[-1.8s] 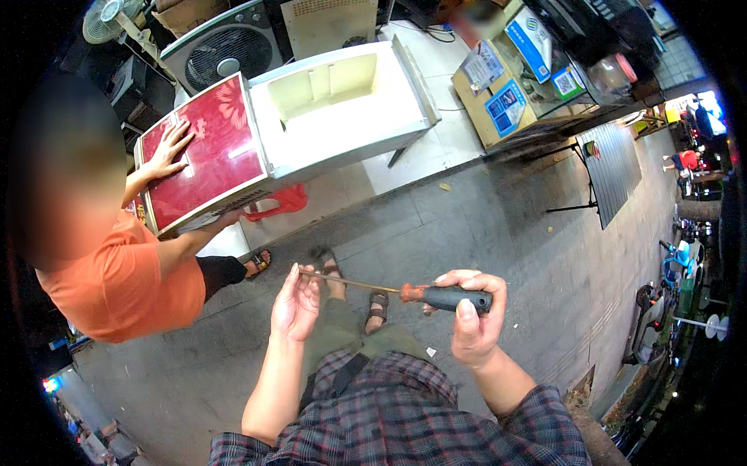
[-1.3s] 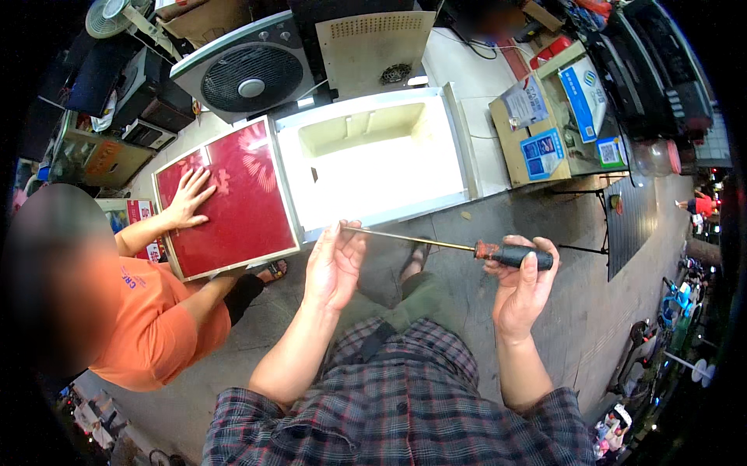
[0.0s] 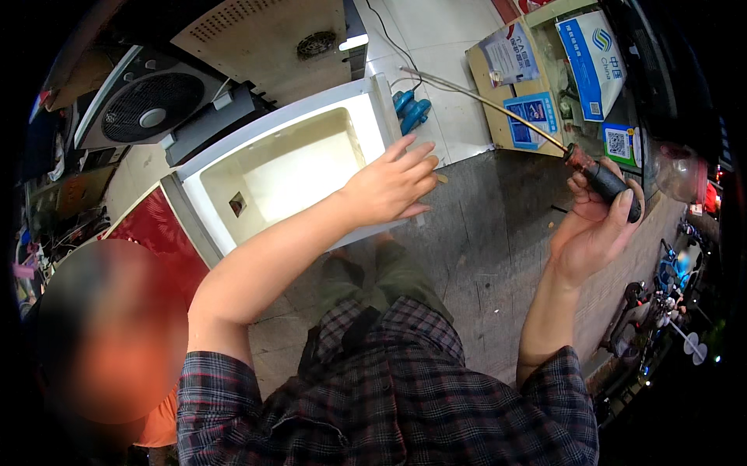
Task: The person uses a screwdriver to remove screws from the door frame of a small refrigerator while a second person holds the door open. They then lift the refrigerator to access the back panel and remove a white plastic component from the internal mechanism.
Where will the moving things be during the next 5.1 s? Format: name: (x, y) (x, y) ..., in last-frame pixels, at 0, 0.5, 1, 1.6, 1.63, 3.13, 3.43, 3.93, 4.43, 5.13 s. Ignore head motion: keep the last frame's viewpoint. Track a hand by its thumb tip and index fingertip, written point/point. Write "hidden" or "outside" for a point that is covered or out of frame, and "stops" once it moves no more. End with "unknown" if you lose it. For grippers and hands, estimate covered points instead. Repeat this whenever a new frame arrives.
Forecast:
long screwdriver with black and orange handle: (575, 156) (519, 133) (429, 120) (415, 118) (414, 118) (334, 52) (332, 43) (328, 56) (342, 24) (345, 27)
left hand: (426, 206)/(427, 178) (430, 189)/(409, 172) (434, 192)/(411, 181) (433, 191)/(414, 180) (433, 191)/(414, 180) (410, 201)/(408, 181) (411, 200)/(407, 179) (404, 189)/(403, 173) stops
right hand: (630, 199)/(625, 175) (586, 180)/(609, 155) (466, 165)/(514, 132) (446, 159)/(491, 129) (446, 159)/(491, 129) (361, 36)/outside (359, 28)/outside (339, 44)/outside (334, 29)/outside (335, 43)/(358, 9)

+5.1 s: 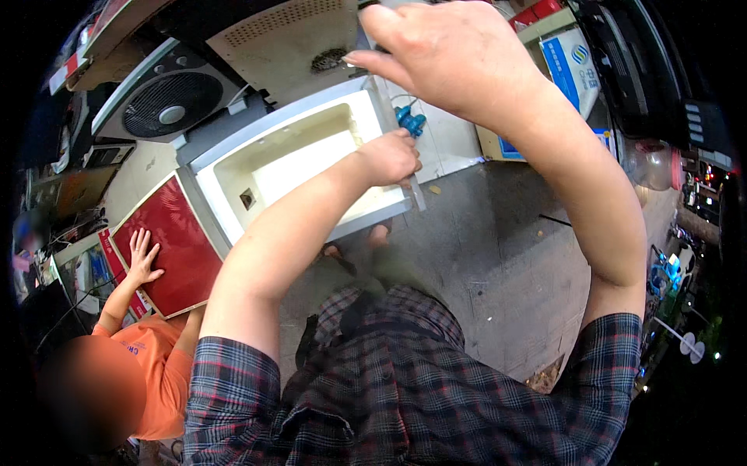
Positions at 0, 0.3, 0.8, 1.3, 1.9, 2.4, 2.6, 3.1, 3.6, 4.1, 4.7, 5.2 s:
long screwdriver with black and orange handle: (388, 50) (389, 51) (383, 64) (375, 63) (379, 48) (370, 60) (383, 39) (374, 59) (383, 56) (368, 54) (377, 51) (460, 62)
left hand: (403, 187)/(404, 173) (404, 186)/(403, 171) (405, 187)/(405, 173) (406, 189)/(403, 174) (405, 184)/(402, 173) (406, 187)/(403, 173) (406, 186)/(404, 171) (406, 187)/(404, 173) (407, 186)/(405, 172) (410, 180)/(411, 171) (215, 20)/(210, 20) outside
right hand: (381, 60)/(397, 38) (386, 59)/(399, 30) (388, 53)/(406, 27) (384, 51)/(407, 29) (373, 49)/(393, 20) (377, 53)/(394, 28) (383, 46)/(397, 22) (391, 52)/(400, 26) (403, 41)/(409, 23) (390, 61)/(391, 36) (395, 60)/(400, 38) (503, 103)/(517, 62)

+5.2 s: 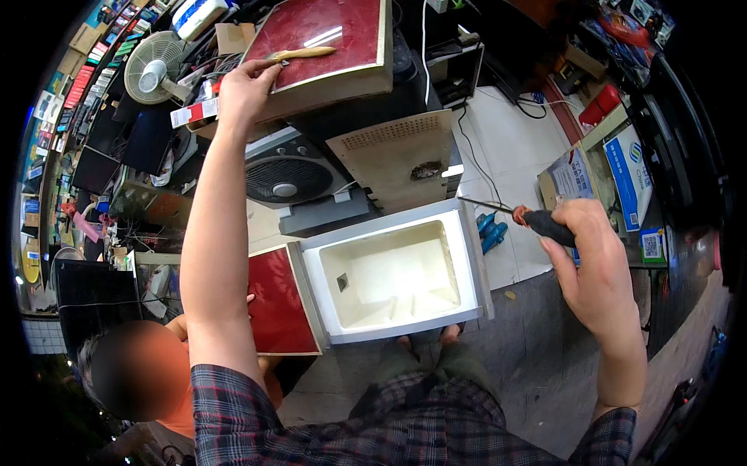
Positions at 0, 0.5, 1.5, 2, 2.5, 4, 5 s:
long screwdriver with black and orange handle: (521, 214) (525, 245) (395, 273) (316, 316) (318, 312) (300, 270) (270, 247)
left hand: (278, 66)/(273, 65) (276, 62)/(272, 59) (330, 317)/(339, 313) (306, 284)/(313, 283) (314, 279)/(320, 279) (316, 250)/(322, 242) (288, 245)/(290, 232)
right hand: (550, 243)/(558, 214) (558, 266)/(567, 242) (425, 278)/(441, 232) (323, 355)/(343, 314) (336, 351)/(334, 323) (329, 290)/(305, 275) (249, 265)/(242, 244)

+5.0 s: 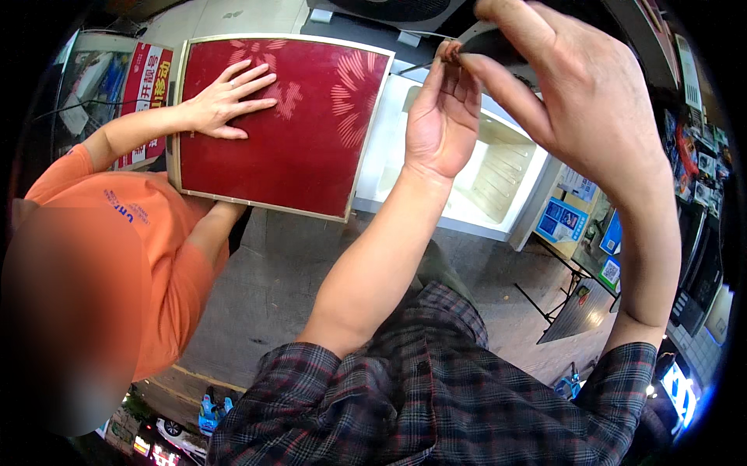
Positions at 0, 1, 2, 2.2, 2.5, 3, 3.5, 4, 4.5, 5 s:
long screwdriver with black and orange handle: (452, 52) (461, 59) (476, 68) (462, 60) (463, 60) (461, 60) (452, 62) (453, 61) (454, 59) (459, 65)
left hand: (426, 59)/(443, 48) (456, 235)/(460, 209) (431, 218)/(447, 197) (431, 220)/(448, 198) (430, 220)/(448, 198) (430, 218)/(448, 197) (431, 222)/(448, 198) (430, 222)/(448, 197) (430, 225)/(442, 197) (430, 227)/(441, 196)
right hand: (486, 67)/(502, 30) (489, 40)/(502, 19) (489, 51)/(511, 27) (469, 40)/(495, 18) (476, 33)/(495, 12) (467, 35)/(499, 15) (469, 35)/(499, 25) (467, 45)/(490, 23) (483, 61)/(480, 26) (477, 62)/(480, 35)

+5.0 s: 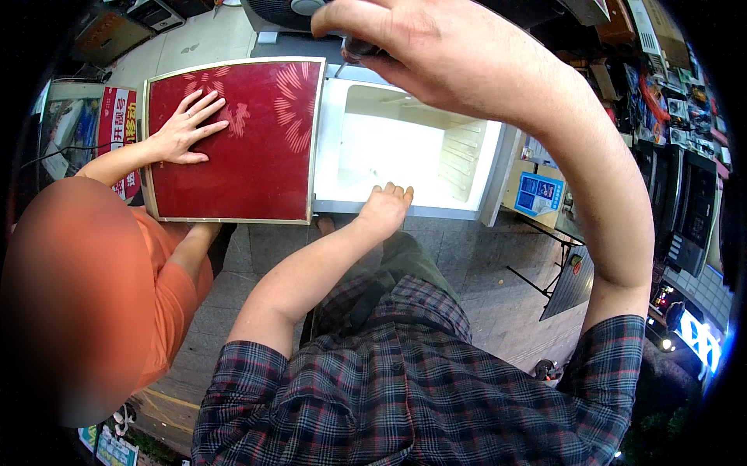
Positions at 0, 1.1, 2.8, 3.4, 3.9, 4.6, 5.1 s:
long screwdriver with black and orange handle: (353, 49) (357, 43) (346, 49) outside hidden outside outside
left hand: (400, 219)/(406, 188) (400, 217)/(405, 189) (373, 210)/(380, 183) (375, 210)/(382, 182) (381, 258)/(379, 231) (357, 259)/(352, 239) (357, 256)/(353, 234)
right hand: (367, 41)/(367, 19) (385, 27)/(382, 12) (374, 36)/(366, 15) (398, 30)/(395, 4) unknown

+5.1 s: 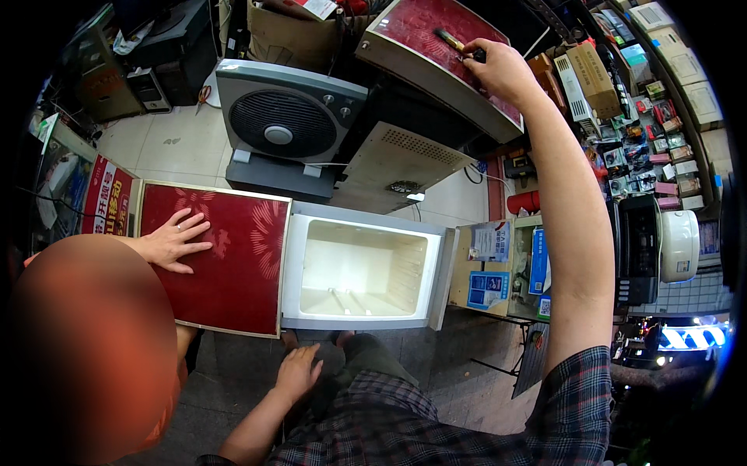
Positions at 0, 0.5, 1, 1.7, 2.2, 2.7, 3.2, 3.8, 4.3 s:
long screwdriver with black and orange handle: (476, 55) (476, 59) (451, 220) (418, 366) (465, 377) (446, 373) (359, 378) (342, 373) (304, 355)
left hand: (321, 364)/(316, 346) (325, 360)/(320, 342) (343, 325)/(355, 325) (335, 342)/(340, 342) (362, 331)/(367, 332) (341, 336)/(347, 337) (291, 326)/(296, 318) (285, 324)/(291, 314) (287, 339)/(302, 332)
right hand: (467, 62)/(469, 53) (467, 65)/(463, 54) (432, 227)/(435, 211) (416, 374)/(429, 358) (480, 392)/(494, 381) (461, 385)/(476, 372) (383, 403)/(383, 398) (366, 403)/(361, 395) (324, 397)/(307, 387)

